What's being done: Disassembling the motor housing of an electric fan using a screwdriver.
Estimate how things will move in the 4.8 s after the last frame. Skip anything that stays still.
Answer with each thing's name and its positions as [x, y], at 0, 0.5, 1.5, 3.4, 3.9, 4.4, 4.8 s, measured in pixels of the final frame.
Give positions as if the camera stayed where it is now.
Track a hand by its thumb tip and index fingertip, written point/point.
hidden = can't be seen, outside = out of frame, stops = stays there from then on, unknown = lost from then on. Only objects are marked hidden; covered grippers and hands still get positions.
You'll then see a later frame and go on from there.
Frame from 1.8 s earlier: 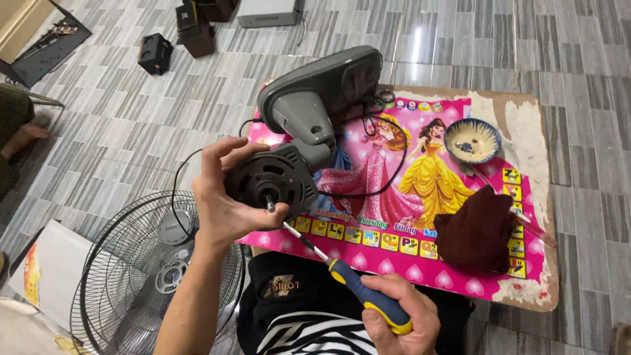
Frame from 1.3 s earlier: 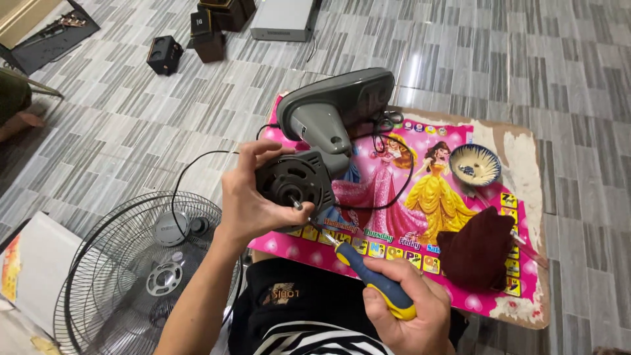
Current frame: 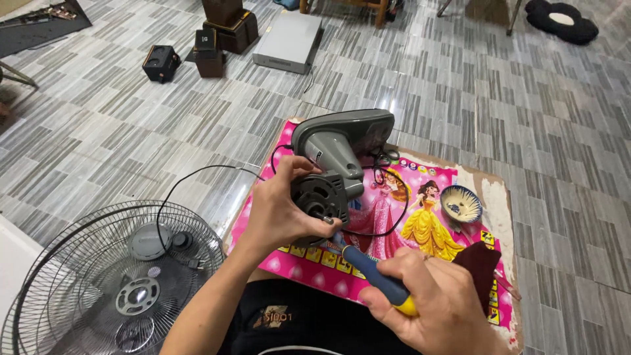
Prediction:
grey fan body with motor and base: [340, 164] [338, 163] [340, 174] [356, 178] [360, 180] stops
blue and yellow screwdriver: [367, 266] [364, 244] [404, 304] [384, 315] [388, 317] [378, 317] [374, 323]
left hand: [334, 222]/[310, 166] [331, 221]/[305, 164] [368, 254]/[357, 219] [376, 280]/[367, 240] [375, 272]/[364, 242] stops
right hand: [368, 291]/[387, 268] [360, 286]/[393, 216] [448, 320]/[427, 302] [419, 321]/[399, 324] [400, 346]/[418, 317] [394, 350]/[403, 314] [403, 337]/[404, 317]

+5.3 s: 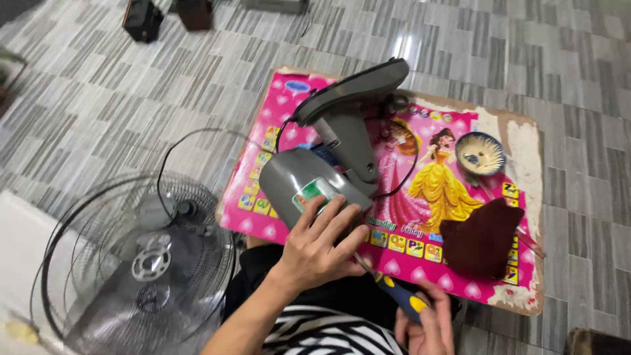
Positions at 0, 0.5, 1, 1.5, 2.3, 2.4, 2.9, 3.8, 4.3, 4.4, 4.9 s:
grey fan body with motor and base: [353, 150] [351, 153] [351, 149] [345, 130] [355, 132] [357, 134] stops
blue and yellow screwdriver: [392, 289] [393, 289] [383, 291] [376, 289] [571, 244] [575, 219] [552, 228] [574, 229] [604, 195] [531, 190] [500, 197]
round grey vented motor cover: hidden hidden hidden [333, 194] [358, 209] [358, 210] [359, 214] [361, 220] stops
dark maroon cloth: [481, 240] [481, 240] [481, 240] [481, 240] [481, 240] [481, 240] [481, 240] [492, 245] [480, 252] [485, 249] [465, 255]
left hand: [373, 259]/[363, 221] [369, 254]/[361, 225] [364, 251]/[346, 225] [357, 224]/[322, 157] [382, 240]/[363, 189] [381, 236]/[373, 199] [385, 239]/[374, 204] [497, 278]/[520, 223] [473, 282]/[487, 244] [475, 283]/[489, 243] [449, 322]/[454, 271]
right hand: [426, 308]/[418, 281] [414, 314]/[418, 285] [404, 321]/[410, 292] [380, 324]/[399, 312] [586, 274]/[630, 266] [593, 248]/[629, 238] [578, 253]/[603, 244] outside [591, 197]/[591, 189] [533, 193]/[527, 184] [488, 196]/[493, 189]

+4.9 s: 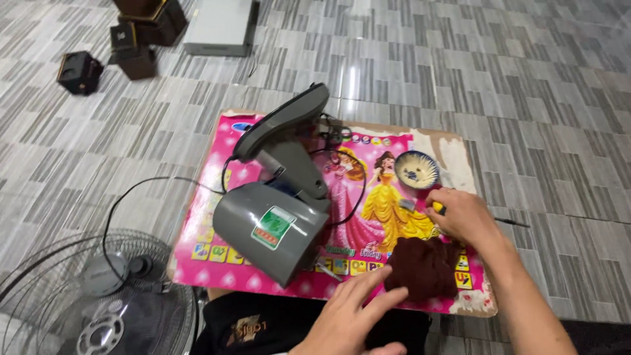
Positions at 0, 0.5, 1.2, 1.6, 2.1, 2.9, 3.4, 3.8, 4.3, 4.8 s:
grey fan body with motor and base: [298, 173] [289, 175] [295, 173] [292, 170] [292, 176] [294, 174] [302, 175] [297, 180] [287, 178] [285, 166]
blue and yellow screwdriver: [444, 209] [448, 177] [381, 206] [388, 212] stops
round grey vented motor cover: [310, 252] hidden hidden [292, 254] [290, 263] [287, 259] [294, 275] [290, 314] [276, 325] [271, 285]
left hand: [401, 345]/[400, 292] [277, 250]/[275, 223] [281, 216]/[287, 197] [269, 220]/[277, 200] [268, 218]/[276, 201] [285, 293]/[268, 210] [279, 279]/[261, 206] [260, 284]/[259, 211] [195, 249]/[223, 192] [163, 209]/[214, 171]
right hand: [431, 211]/[434, 204] [431, 186]/[436, 180] [348, 210]/[353, 184] [264, 290]/[300, 217] [275, 291]/[308, 219] [294, 311]/[322, 222] [331, 262]/[331, 248] [339, 297]/[339, 291] [337, 316]/[337, 308] [343, 302]/[334, 286]

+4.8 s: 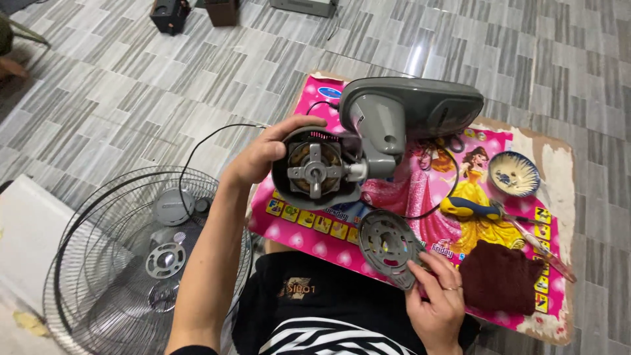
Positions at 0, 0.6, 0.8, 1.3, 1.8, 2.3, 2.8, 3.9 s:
grey fan body with motor and base: [381, 136] [374, 128] [374, 129] [375, 130] [355, 150] [351, 151] [347, 147] [346, 146]
round grey vented motor cover: [390, 247] [369, 229] [373, 221] stops
left hand: [282, 152]/[321, 126] [274, 132]/[317, 108] [280, 140]/[315, 107] [293, 184]/[312, 153] [349, 278]/[311, 197] [335, 241]/[314, 197] [320, 223]/[314, 199] [330, 225]/[321, 196]
right hand: [414, 282]/[410, 264] [411, 268]/[405, 258] [407, 267]/[408, 252] [360, 230]/[409, 171] [371, 257]/[394, 191] [366, 259]/[382, 199] [356, 260]/[375, 200] [369, 253]/[349, 228]

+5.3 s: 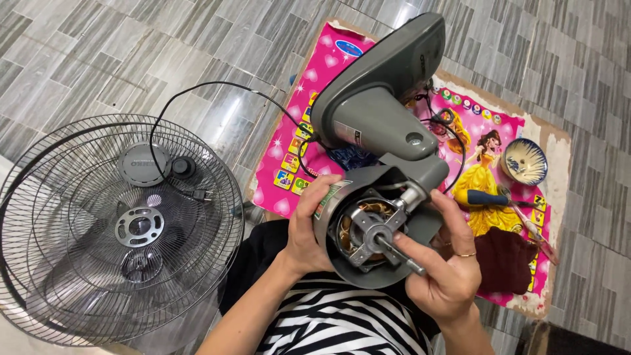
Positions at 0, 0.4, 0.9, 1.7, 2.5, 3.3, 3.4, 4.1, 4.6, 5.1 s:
grey fan body with motor and base: [392, 132] [391, 136] [387, 133] [396, 132] [399, 129] [388, 132] [388, 131] [408, 140] [408, 137] [417, 138]
left hand: [363, 246]/[327, 189] [361, 244]/[326, 190] [358, 243]/[321, 190] [363, 240]/[327, 191] [368, 238]/[336, 183] [369, 245]/[328, 187] [369, 245]/[327, 187] [371, 260]/[347, 200] [372, 285]/[345, 189] [368, 276]/[342, 178]
right hand: [405, 251]/[393, 235] [397, 248]/[390, 238] [403, 260]/[386, 239] [389, 259]/[394, 246] [393, 249]/[396, 237] [422, 272]/[449, 222] [460, 250]/[481, 211] [408, 298]/[438, 205] [386, 285]/[424, 206] [387, 293]/[426, 210]

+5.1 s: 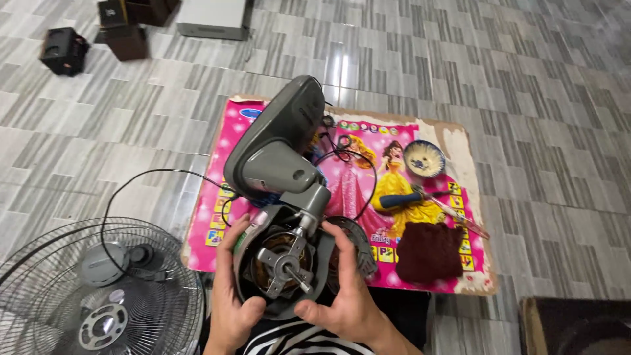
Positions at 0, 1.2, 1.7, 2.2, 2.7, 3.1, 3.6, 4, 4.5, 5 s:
grey fan body with motor and base: [286, 172] [287, 177] [286, 172] [282, 172] [286, 180] [281, 179] [282, 177] [281, 177] [286, 176] [306, 187]
pink and white toothbrush: [451, 212] [471, 223] [470, 219] [478, 212] [497, 203] [321, 266] [323, 265] [330, 252] [339, 236] [375, 242]
left hand: [267, 300]/[247, 223] [252, 301]/[250, 224] [253, 296]/[243, 223] [247, 294]/[243, 220] [251, 304]/[245, 227] [250, 308]/[245, 228] [251, 305]/[246, 228] [262, 298]/[248, 225] [279, 293]/[258, 223] [282, 294]/[259, 226]
right hand: [295, 310]/[323, 225] [490, 235]/[486, 219] [494, 225]/[484, 218] [493, 213]/[481, 206] [486, 219]/[483, 221] [364, 284]/[339, 261] [362, 284]/[350, 284] [374, 280]/[339, 257] [388, 258]/[347, 238] [431, 271]/[389, 248]

